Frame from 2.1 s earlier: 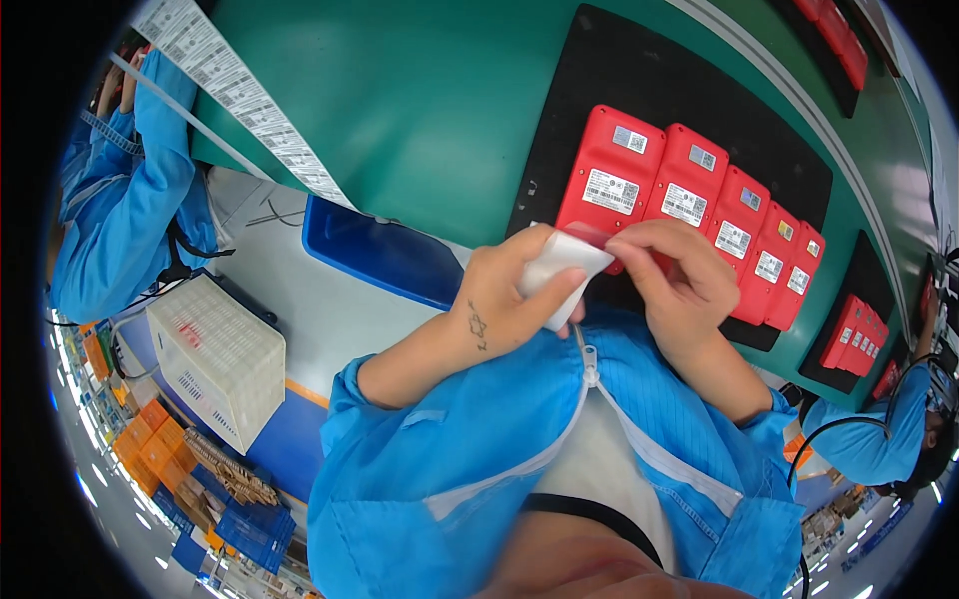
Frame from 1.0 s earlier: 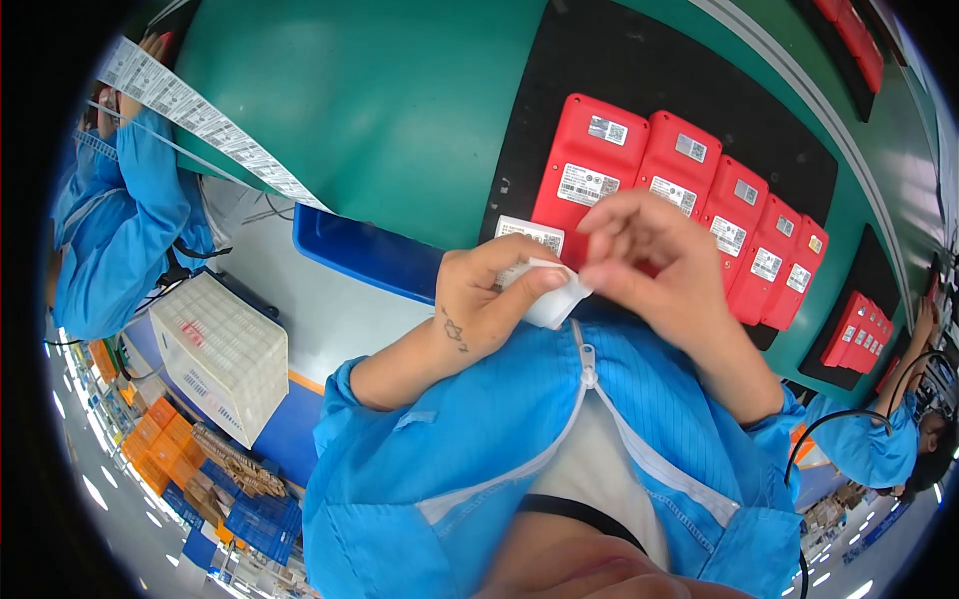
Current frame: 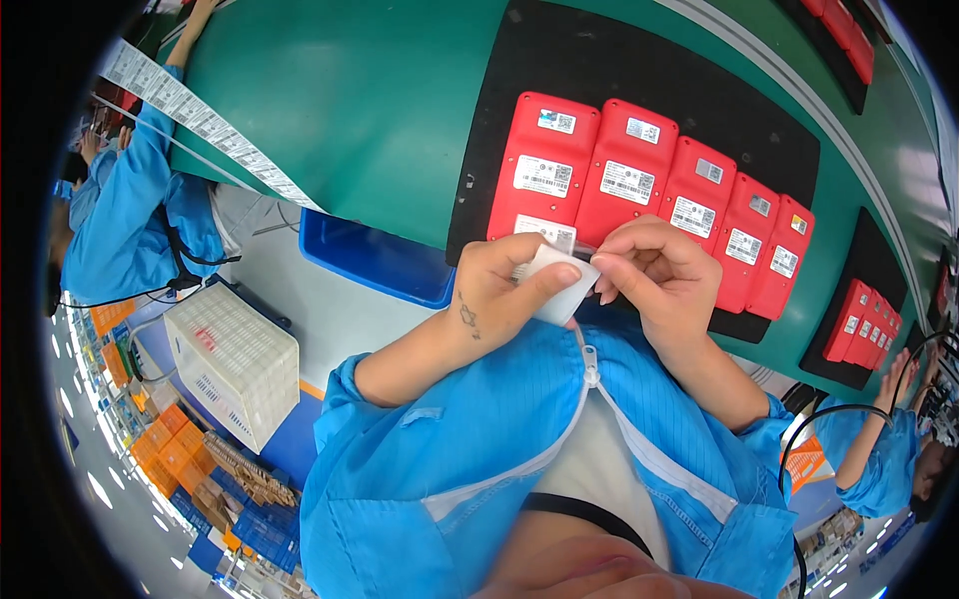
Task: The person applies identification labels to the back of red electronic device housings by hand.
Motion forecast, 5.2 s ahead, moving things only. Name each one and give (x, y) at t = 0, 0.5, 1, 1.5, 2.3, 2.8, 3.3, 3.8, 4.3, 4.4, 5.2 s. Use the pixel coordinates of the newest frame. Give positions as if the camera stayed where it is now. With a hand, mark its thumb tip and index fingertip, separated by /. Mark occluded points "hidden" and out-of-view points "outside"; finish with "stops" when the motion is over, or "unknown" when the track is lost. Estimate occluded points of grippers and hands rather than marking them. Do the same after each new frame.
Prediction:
white backing strip of clear stickers: (562, 285) (559, 289) (547, 282) (571, 285) (609, 297) (619, 297) (650, 320) (658, 308) (663, 309) (671, 313) (663, 321)
folded strip of barcode labels: (544, 235) (544, 234) (548, 235) (558, 237) (610, 249) (612, 252) (649, 274) (669, 267) (663, 263) (676, 267) (664, 285)
left hand: (571, 274)/(576, 266) (570, 291)/(581, 276) (549, 275)/(566, 266) (579, 271)/(582, 271) (623, 303)/(626, 275) (630, 280)/(629, 281) (665, 326)/(657, 306) (673, 310)/(674, 290) (681, 303)/(673, 296) (692, 306)/(685, 297) (669, 326)/(665, 311)
right hand: (604, 263)/(607, 251) (645, 180)/(651, 174) (645, 183)/(650, 178) (619, 252)/(637, 228) (701, 215)/(704, 214) (696, 213)/(718, 210) (772, 248)/(770, 242) (738, 242)/(738, 237) (696, 312)/(705, 287) (705, 310)/(714, 297) (775, 256)/(775, 256)

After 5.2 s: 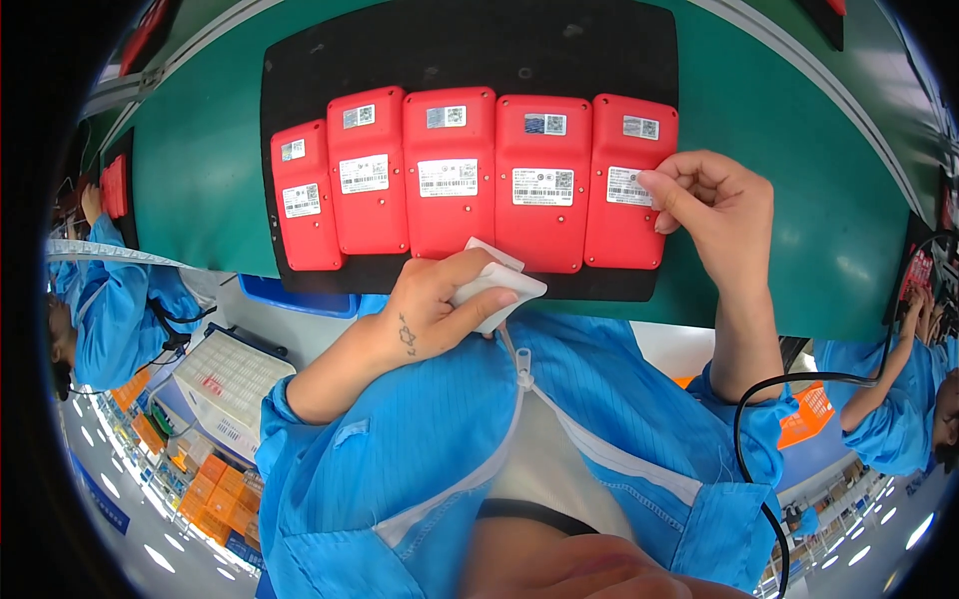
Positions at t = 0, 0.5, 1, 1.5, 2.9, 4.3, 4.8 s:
black tray of five red housings: (462, 154) (462, 154) (562, 120) (880, 239) stops
black tray of five red housings: hidden hidden hidden hidden (474, 158) (437, 145) (437, 145)
white backing strip of clear stickers: (502, 294) (409, 306) (391, 311) (423, 278) (315, 248) (252, 492) (354, 226)
folded strip of barcode labels: (494, 253) (398, 271) (376, 280) (415, 244) hidden (195, 483) (396, 277)
left hand: (508, 299)/(507, 282) (415, 308)/(426, 291) (398, 315)/(406, 297) (431, 280)/(442, 268) (302, 223)/(315, 204) (228, 483)/(220, 444) (390, 264)/(413, 267)
right hand: (649, 178)/(657, 178) (599, 121)/(648, 110) (390, 200)/(374, 172) (862, 81)/(867, 81) (670, 209)/(685, 173) (222, 497)/(215, 486) (422, 254)/(413, 215)

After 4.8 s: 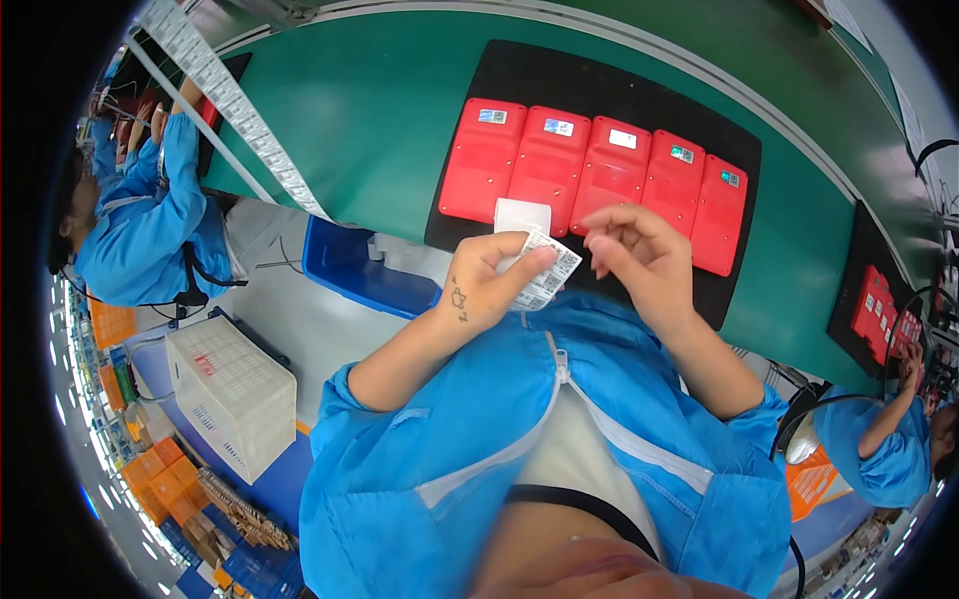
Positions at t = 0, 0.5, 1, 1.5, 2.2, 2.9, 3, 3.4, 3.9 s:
white backing strip of clear stickers: (521, 217) (591, 226) (577, 214) (584, 209) (579, 233) (574, 215) (563, 217) (546, 222) (529, 212)
folded strip of barcode labels: (545, 270) (590, 269) (584, 265) (586, 258) (585, 278) (582, 261) (577, 263) (569, 261) (543, 255)
white barcode label: hidden (604, 249) (707, 223) (710, 223) hidden hidden hidden (717, 212) (717, 212)
white barcode label: hidden hidden hidden hidden (686, 183) (670, 203) (670, 204) (671, 190) (671, 190)
white barcode label: hidden hidden hidden hidden hidden hidden hidden (584, 225) (619, 191)
left hand: (549, 255)/(559, 266) (610, 283)/(611, 266) (599, 263)/(598, 249) (596, 248)/(598, 246) (600, 278)/(601, 270) (592, 259)/(596, 253) (588, 257)/(585, 260) (584, 263)/(582, 255) (552, 256)/(558, 238)
right hand: (595, 247)/(591, 218) (629, 259)/(637, 250) (721, 219)/(722, 219) (724, 218)/(724, 219) (704, 194)/(706, 193) (680, 198)/(689, 203) (682, 203)/(697, 204) (610, 238)/(617, 225) (637, 187)/(644, 186)

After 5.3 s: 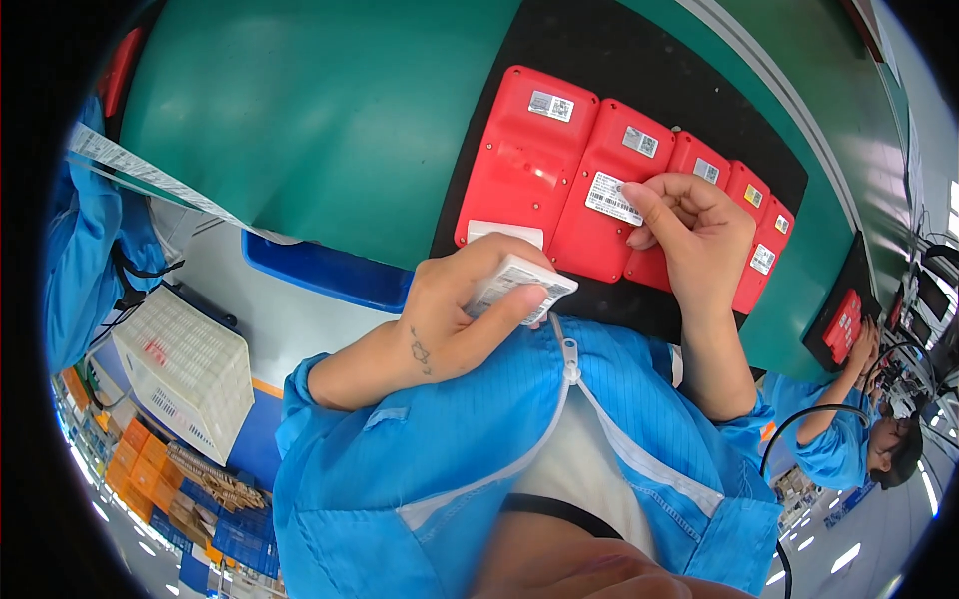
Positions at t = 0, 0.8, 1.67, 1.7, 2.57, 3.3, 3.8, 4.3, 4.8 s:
white backing strip of clear stickers: (505, 234) (473, 232) (481, 253) (480, 253) (485, 293) (456, 289) (454, 284) (476, 298) (461, 297)
folded strip of barcode labels: (523, 289) (511, 278) (497, 295) (497, 296) (315, 298) (414, 230) (427, 224) (470, 247) (474, 245)
white barcode label: hidden (523, 226) (524, 169) stops
left hand: (539, 300)/(547, 281) (522, 285)/(528, 274) (507, 310)/(509, 297) (505, 310)/(507, 296) (310, 304)/(310, 227) (445, 245)/(439, 268) (454, 253)/(465, 258) (491, 291)/(496, 270) (473, 290)/(487, 271)
right hand: (634, 190)/(640, 182) (579, 227)/(588, 213) (558, 163)/(566, 164) (556, 163)/(565, 164) (508, 300)/(509, 285) (482, 290)/(484, 258) (491, 266)/(499, 241) (578, 173)/(585, 161) (554, 165)/(561, 163)

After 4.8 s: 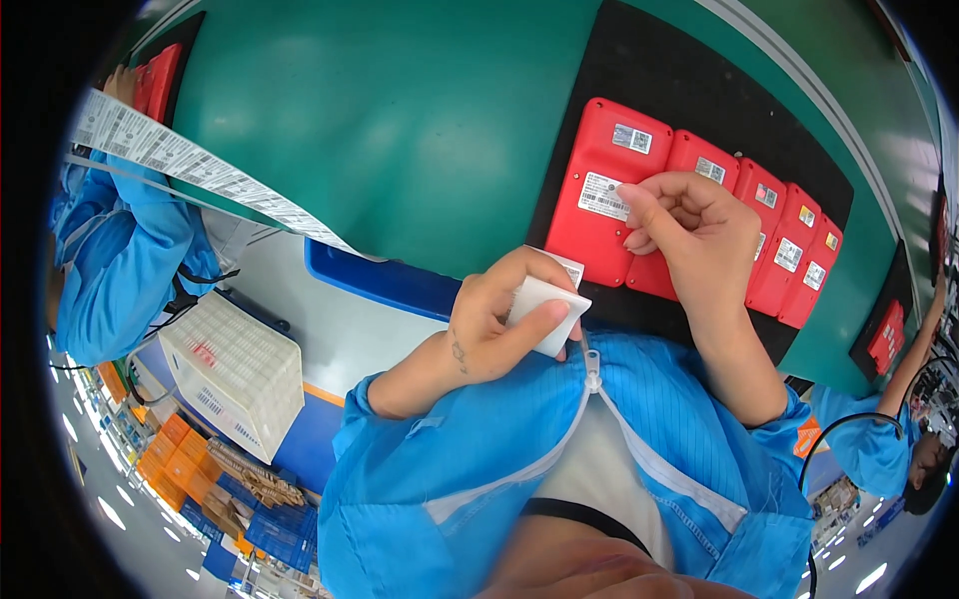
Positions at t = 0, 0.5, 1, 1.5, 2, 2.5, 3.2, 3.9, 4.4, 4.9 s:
white backing strip of clear stickers: (548, 314) (552, 311) (595, 315) (604, 323) (605, 321) (634, 337) (651, 329) (684, 336) (683, 331) (696, 331)
folded strip of barcode labels: (560, 267) (563, 271) (587, 274) (611, 276) (613, 282) (638, 292) (662, 289) (680, 289) (692, 289) (697, 292)
left hand: (560, 309)/(572, 291) (559, 291)/(569, 286) (608, 311)/(609, 303) (617, 330)/(626, 300) (615, 307)/(615, 297) (653, 331)/(644, 312) (659, 330)/(661, 311) (704, 333)/(692, 323) (699, 337)/(695, 313) (712, 321)/(700, 314)
right hand: (632, 193)/(636, 190) (618, 188)/(638, 192) (661, 272)/(665, 260) (699, 216)/(703, 215) (689, 213)/(714, 213) (745, 247)/(751, 239) (740, 229)/(739, 229) (770, 297)/(770, 291) unknown

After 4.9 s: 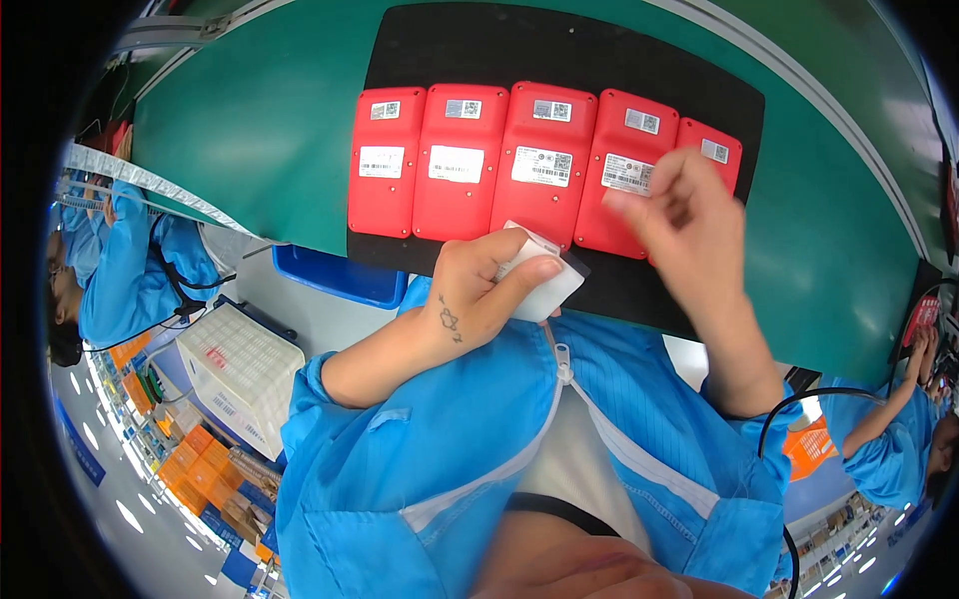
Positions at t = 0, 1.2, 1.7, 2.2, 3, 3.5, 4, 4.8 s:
black tray of five red housings: (544, 156) (544, 156) (544, 156) (574, 147) (898, 279) stops
black tray of five red housings: hidden hidden hidden outside outside outside (561, 180) (577, 199)
white backing strip of clear stickers: (541, 282) (565, 296) (489, 301) (435, 317) (462, 278) (350, 202) (378, 206) (378, 248)
folded strip of barcode labels: (533, 237) (567, 253) (493, 258) (424, 281) (459, 243) hidden hidden hidden
left hand: (550, 265)/(554, 264) (577, 302)/(582, 279) (504, 304)/(514, 282) (447, 319)/(455, 305) (474, 277)/(480, 261) (355, 177)/(368, 164) (370, 176)/(383, 167) (384, 228)/(392, 223)
right hand: (623, 204)/(650, 191) (710, 194)/(716, 196) (724, 190)/(756, 195) (406, 201)/(400, 179) outside (709, 2)/outside (736, 231)/(752, 199) (750, 289)/(762, 258)

